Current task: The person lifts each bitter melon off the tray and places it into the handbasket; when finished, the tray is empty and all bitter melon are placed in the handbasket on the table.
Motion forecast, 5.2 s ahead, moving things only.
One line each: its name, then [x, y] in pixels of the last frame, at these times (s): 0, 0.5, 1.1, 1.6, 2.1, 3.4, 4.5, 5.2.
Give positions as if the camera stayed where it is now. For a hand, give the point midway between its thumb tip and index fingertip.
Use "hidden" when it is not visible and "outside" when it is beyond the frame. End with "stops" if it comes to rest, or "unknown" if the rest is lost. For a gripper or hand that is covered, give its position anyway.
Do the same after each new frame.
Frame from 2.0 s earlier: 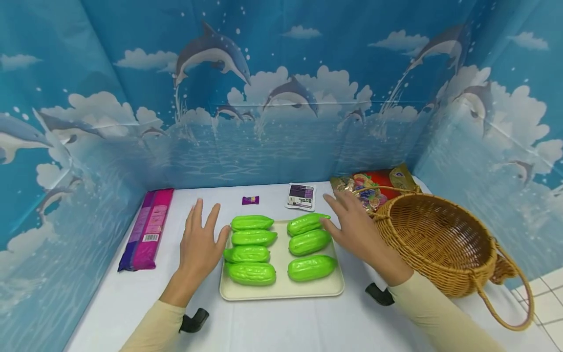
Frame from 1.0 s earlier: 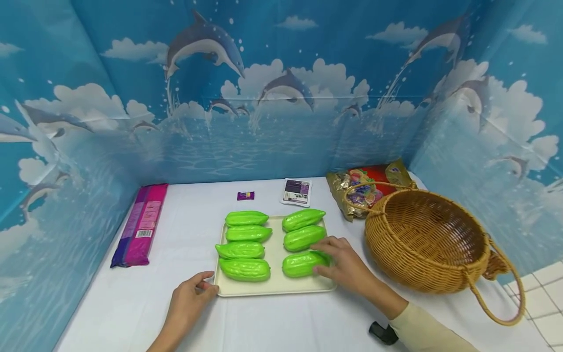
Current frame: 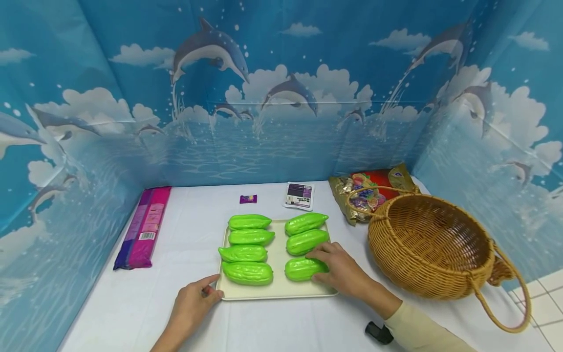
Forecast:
green bitter melon: [309, 269] [309, 269] [310, 267] [313, 264] [319, 258] [394, 207] [417, 224] [407, 243]
right hand: [317, 268] [318, 268] [320, 268] [322, 265] [328, 258] [396, 198] [419, 206] [402, 226]

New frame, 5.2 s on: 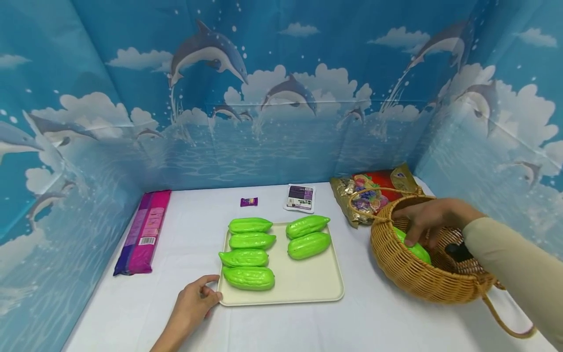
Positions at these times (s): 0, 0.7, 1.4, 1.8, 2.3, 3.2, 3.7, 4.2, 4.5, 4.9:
green bitter melon: [411, 245] hidden hidden [402, 261] stops
right hand: [405, 227] [407, 237] [407, 240] [408, 238] [412, 217] [446, 193] [413, 216] [374, 225] [354, 226] [333, 230]

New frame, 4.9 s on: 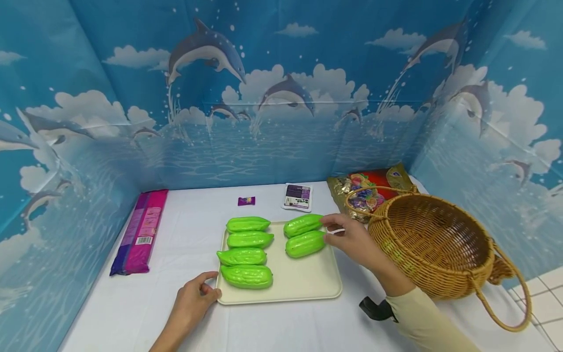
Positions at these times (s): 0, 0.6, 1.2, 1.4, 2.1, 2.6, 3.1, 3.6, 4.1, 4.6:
green bitter melon: [306, 243] [306, 243] [306, 244] [306, 244] [306, 244] [304, 245] [303, 245] [301, 243] [302, 241] [307, 225]
right hand: [330, 229] [318, 236] [315, 240] [315, 241] [315, 242] [313, 244] [311, 244] [310, 243] [311, 240] [319, 224]

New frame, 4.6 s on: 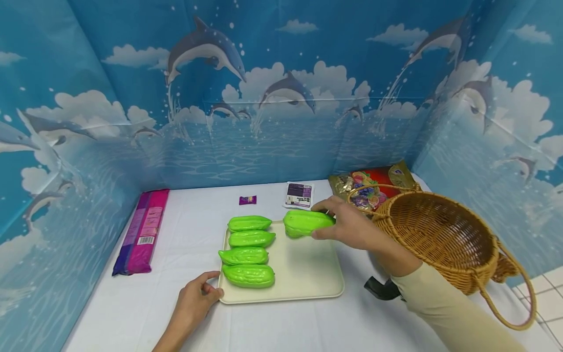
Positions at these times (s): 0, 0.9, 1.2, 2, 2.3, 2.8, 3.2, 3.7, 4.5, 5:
green bitter melon: [309, 224] [338, 195] [351, 190] [396, 185] [407, 188] [422, 197] [424, 223] [416, 232] [411, 242] [410, 245]
right hand: [320, 223] [345, 195] [357, 187] [400, 178] [414, 181] [425, 183] [424, 206] [414, 215] [407, 227] [406, 231]

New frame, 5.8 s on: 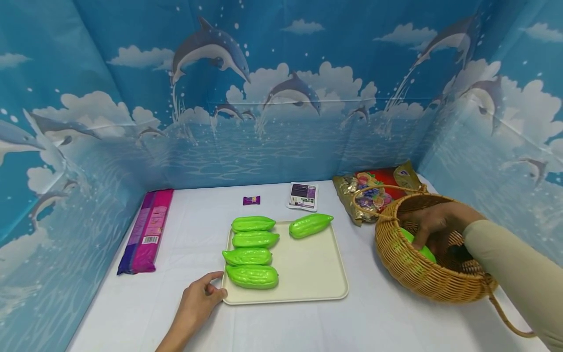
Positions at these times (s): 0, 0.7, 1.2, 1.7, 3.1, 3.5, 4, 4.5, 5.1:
right hand: [416, 232] [417, 215] [430, 196] [387, 219] [319, 215] [314, 221] stops

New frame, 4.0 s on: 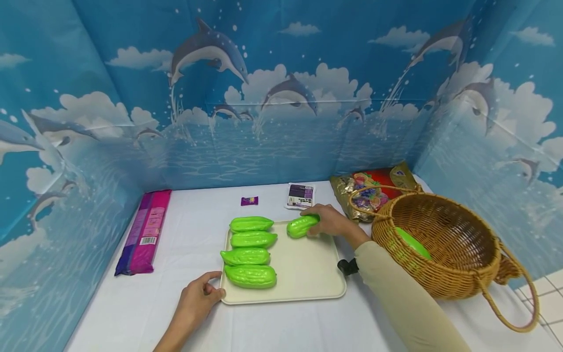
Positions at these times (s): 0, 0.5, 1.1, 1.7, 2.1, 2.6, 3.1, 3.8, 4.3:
green bitter melon: [307, 226] [306, 225] [304, 222] [298, 218] [306, 214] [340, 201] [382, 194] [414, 201] [425, 205]
right hand: [313, 224] [313, 223] [311, 221] [305, 216] [313, 213] [345, 198] [382, 188] [413, 193] [426, 197]

